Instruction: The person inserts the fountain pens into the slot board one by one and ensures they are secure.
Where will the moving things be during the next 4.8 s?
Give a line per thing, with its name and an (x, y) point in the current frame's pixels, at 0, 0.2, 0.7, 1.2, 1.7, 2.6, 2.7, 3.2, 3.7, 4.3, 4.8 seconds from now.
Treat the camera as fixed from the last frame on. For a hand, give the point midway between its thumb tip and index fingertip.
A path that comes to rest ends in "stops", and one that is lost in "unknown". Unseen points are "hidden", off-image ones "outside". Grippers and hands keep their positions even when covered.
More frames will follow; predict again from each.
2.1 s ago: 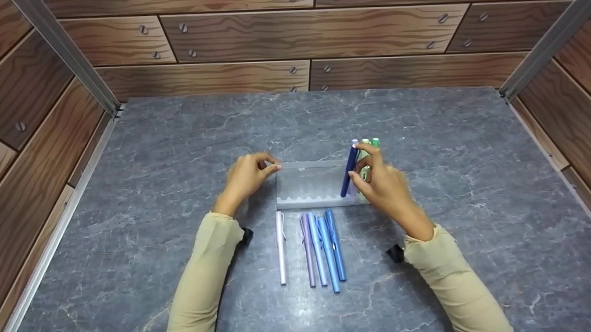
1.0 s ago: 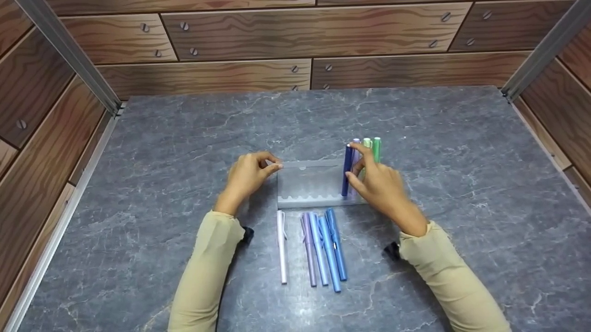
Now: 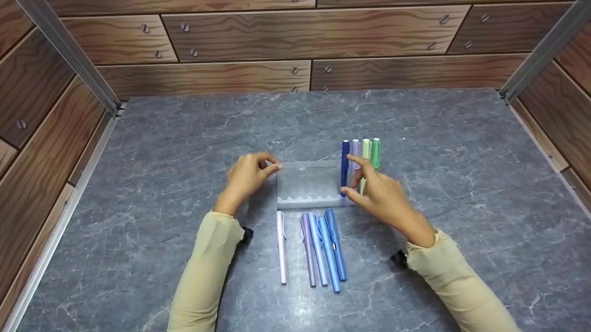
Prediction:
medium blue fountain pen: (335, 245) (335, 245) (335, 245) (335, 245) (337, 247) (340, 247) (340, 247) (341, 246) (344, 242) (343, 226) (345, 209)
right hand: (351, 179) (350, 186) (343, 210) (336, 226) (336, 227) (337, 227) (337, 227) (338, 226) (341, 221) (345, 205) (349, 192)

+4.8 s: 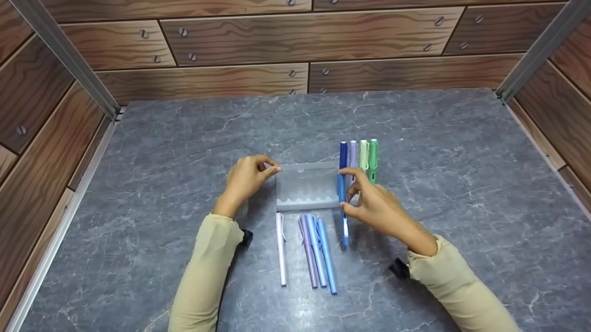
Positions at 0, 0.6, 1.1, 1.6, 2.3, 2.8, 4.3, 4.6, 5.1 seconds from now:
medium blue fountain pen: (344, 210) (343, 195) (341, 183) (339, 174) (337, 174) (335, 175) (332, 170) stops
right hand: (348, 193) (351, 183) (350, 173) (350, 166) (347, 166) (344, 168) (341, 186) (338, 197) (331, 213)

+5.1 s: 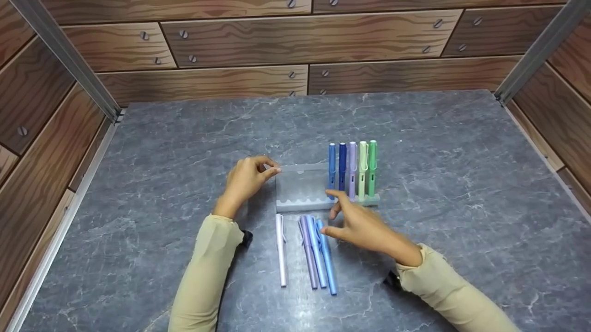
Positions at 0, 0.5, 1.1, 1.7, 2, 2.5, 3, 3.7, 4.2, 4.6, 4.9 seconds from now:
sky blue fountain pen: (327, 257) (327, 257) (327, 257) (331, 257) (332, 256) (335, 253) (332, 233) (328, 215) (329, 199) (327, 187) (327, 179)
right hand: (331, 214) (327, 231) (327, 236) (328, 236) (329, 237) (330, 233) (330, 214) (332, 199) (336, 185) (336, 174) (338, 169)

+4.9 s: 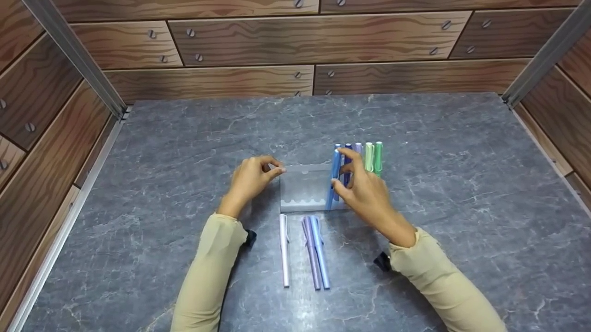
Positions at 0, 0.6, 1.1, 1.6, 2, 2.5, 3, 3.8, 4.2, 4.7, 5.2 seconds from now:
right hand: (343, 170) (345, 169) (343, 169) (343, 170) (340, 171) (341, 169) (340, 166) (331, 205) (329, 222) (327, 231) (327, 233)

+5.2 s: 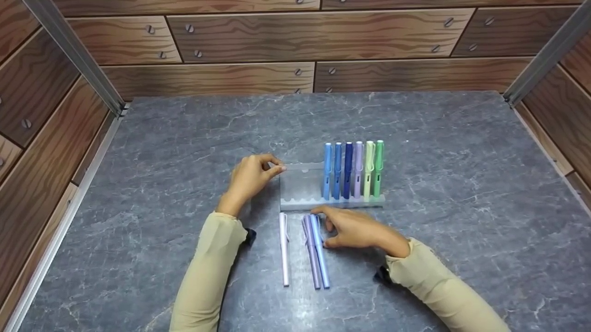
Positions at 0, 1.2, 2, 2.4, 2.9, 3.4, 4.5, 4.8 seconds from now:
pale periwinkle fountain pen: (320, 252) (324, 248) (327, 235) (327, 229) (326, 216) (327, 201) (324, 177) (324, 174)
right hand: (327, 232) (328, 228) (332, 215) (332, 210) (333, 201) (336, 188) (333, 171) (333, 169)

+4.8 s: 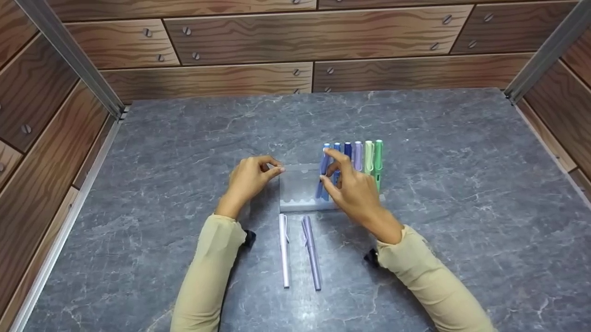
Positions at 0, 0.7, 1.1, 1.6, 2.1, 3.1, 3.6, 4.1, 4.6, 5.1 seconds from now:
right hand: (332, 169) (330, 169) (329, 169) (327, 169) (328, 166) (317, 195) (316, 214) (315, 227) (312, 236) (311, 235)

